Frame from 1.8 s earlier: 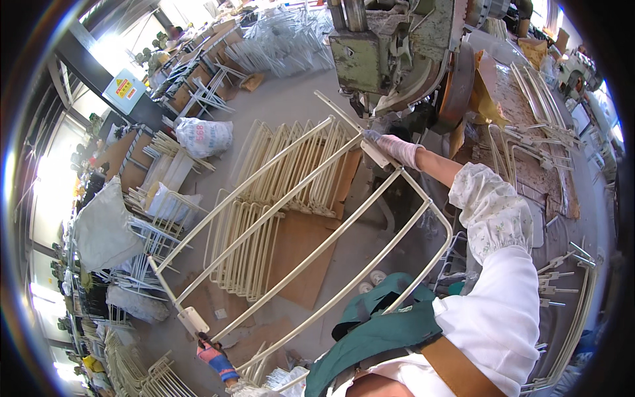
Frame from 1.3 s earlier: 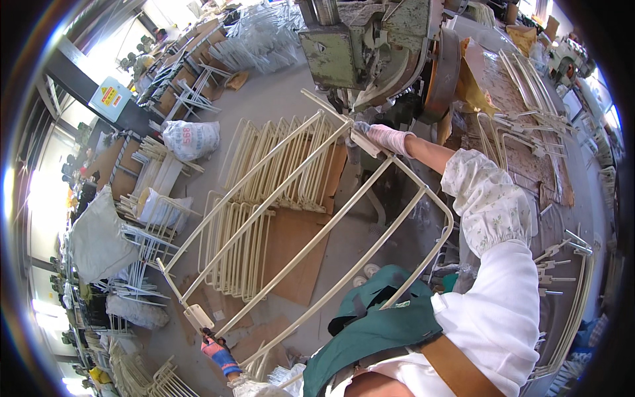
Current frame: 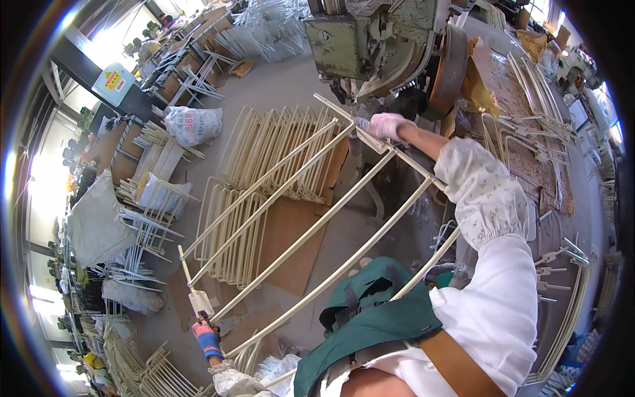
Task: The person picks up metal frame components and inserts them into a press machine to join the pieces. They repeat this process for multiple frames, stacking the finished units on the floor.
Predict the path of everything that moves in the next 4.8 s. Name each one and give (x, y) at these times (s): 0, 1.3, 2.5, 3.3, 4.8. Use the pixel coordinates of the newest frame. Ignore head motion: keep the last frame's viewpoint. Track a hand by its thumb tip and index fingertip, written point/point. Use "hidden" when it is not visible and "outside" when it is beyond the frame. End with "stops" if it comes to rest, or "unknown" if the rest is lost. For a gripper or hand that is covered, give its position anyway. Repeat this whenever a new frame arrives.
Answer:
cream metal rail frame with several crossbars: (310, 230) (303, 241) (306, 225) (300, 244) (307, 220)
left hand: (198, 313)/(205, 321) (197, 300)/(197, 301) (183, 270)/(185, 281) (174, 291)/(186, 297) (157, 258)/(166, 257)
right hand: (363, 132)/(375, 137) (337, 126)/(330, 133) (358, 127)/(358, 141) (360, 125)/(355, 139) (395, 123)/(390, 133)

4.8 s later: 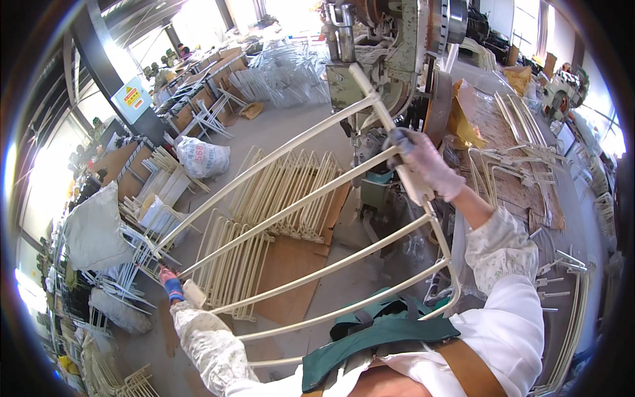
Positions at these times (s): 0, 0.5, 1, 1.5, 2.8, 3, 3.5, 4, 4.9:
cream metal rail frame with several crossbars: (313, 233) (306, 277) (312, 263) (320, 267) (307, 263) (303, 259) (318, 259) (315, 255) (318, 261)
left hand: (157, 267)/(166, 268) (150, 289)/(156, 301) (162, 275)/(165, 285) (172, 293)/(167, 291) (184, 259)/(187, 273) (189, 262)/(179, 257) (179, 253)/(172, 245) (183, 258)/(176, 236) (175, 255)/(172, 236)
right hand: (389, 138)/(385, 149) (345, 168)/(351, 185) (351, 153)/(355, 165) (353, 157)/(356, 168) (343, 171)/(345, 169) (343, 164)/(347, 163) (374, 175)/(374, 188) (375, 176)/(376, 188) (378, 183)/(374, 186)

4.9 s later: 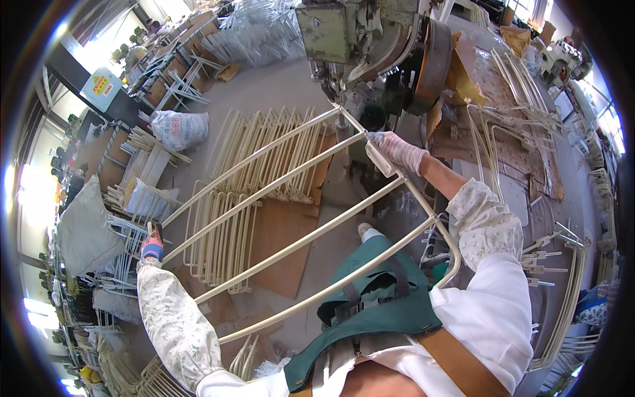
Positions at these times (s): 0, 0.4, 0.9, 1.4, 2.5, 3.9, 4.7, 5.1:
cream metal rail frame with several crossbars: (308, 233) (303, 240) (307, 231) (299, 242) (298, 238) (242, 225) (269, 227) (269, 227)
left hand: (159, 243)/(153, 224) (155, 247)/(157, 230) (155, 239)/(152, 220) (150, 251)/(150, 230) (249, 295)/(247, 299) (256, 281)/(248, 276) (250, 267)/(243, 263) (296, 248)/(294, 246)
right hand: (370, 143)/(366, 147) (369, 143)/(366, 149) (366, 140)/(364, 150) (366, 140)/(364, 148) (348, 230)/(325, 243) (248, 242)/(259, 244) (384, 301)/(382, 302) (482, 238)/(484, 240)

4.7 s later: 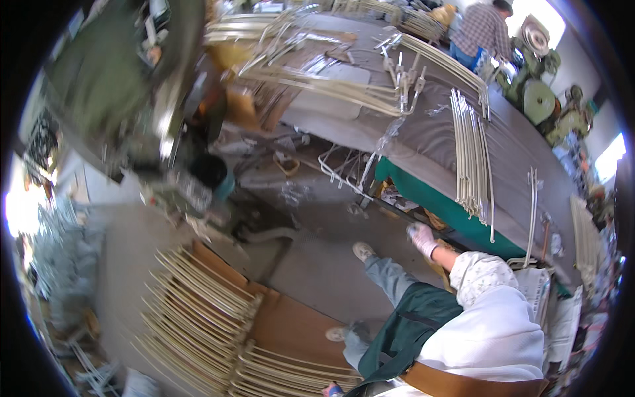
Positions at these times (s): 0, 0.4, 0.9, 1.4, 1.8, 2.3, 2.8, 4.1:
cream U-shaped tube frame with brackets: (317, 97) (319, 94) (374, 6) (405, 48) (412, 120) (387, 136) (394, 168) (506, 169)
left hand: (327, 376)/(320, 382) (321, 320)/(318, 321) (336, 159)/(328, 160) outside (320, 66)/(324, 79) (338, 62)/(347, 71) (434, 46)/(437, 61) outside/(139, 394)
right hand: (409, 231)/(409, 234) (380, 114)/(381, 113) (429, 37)/(429, 36) (494, 88)/(492, 75) (477, 129)/(474, 130) (485, 109)/(479, 111) (474, 122)/(467, 123) (393, 11)/(388, 21)

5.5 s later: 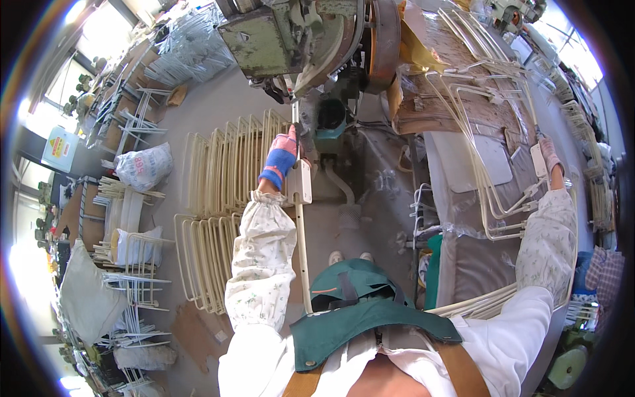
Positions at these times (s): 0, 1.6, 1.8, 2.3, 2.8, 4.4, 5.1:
cream U-shaped tube frame with brackets: (437, 313) (370, 308) (388, 301) (388, 301) (388, 301) (409, 289) (444, 317)
straight cream metal rod: hidden hidden hidden (485, 308) (500, 246) (421, 140) (441, 118)
left hand: (294, 143)/(289, 125) (279, 142)/(266, 136) (331, 169)/(323, 153) (399, 256)/(406, 247) (432, 225)/(432, 216) (319, 115)/(332, 120) (327, 102)/(335, 112)
right hand: (534, 149)/(532, 155) (513, 243)/(510, 238) (473, 303)/(475, 299) (464, 312)/(465, 305) (444, 238)/(439, 225) (498, 157)/(491, 158) (534, 158)/(530, 158)

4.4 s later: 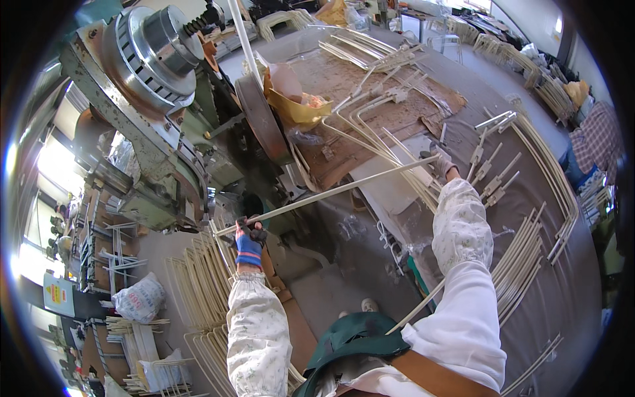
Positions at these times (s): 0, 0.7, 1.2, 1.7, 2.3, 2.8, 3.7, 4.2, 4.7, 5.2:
cream U-shaped tube frame with brackets: (412, 313) (449, 324) (453, 314) (413, 343) (382, 373) (365, 369) (367, 367) (359, 351) (367, 338) (367, 332)
straight cream metal rod: (332, 192) (336, 162) (323, 165) (328, 166) (332, 188) (327, 183) (318, 177) (305, 154) (304, 138) (299, 137)
left hand: (234, 224)/(247, 223) (234, 211)/(244, 216) (231, 211)/(239, 216) (219, 273)/(219, 268) (231, 343)/(239, 341) (233, 344)/(240, 342) (238, 348)/(243, 341) (227, 315)/(221, 301) (237, 309)/(228, 295) (241, 307)/(231, 294)
right hand: (418, 151)/(414, 156) (439, 135)/(436, 137) (435, 110)/(433, 119) (426, 113)/(427, 120) (459, 130)/(464, 132) (465, 119)/(470, 123) (460, 110)/(465, 114) (441, 98)/(447, 103) (414, 83)/(421, 85) (403, 81)/(411, 84)

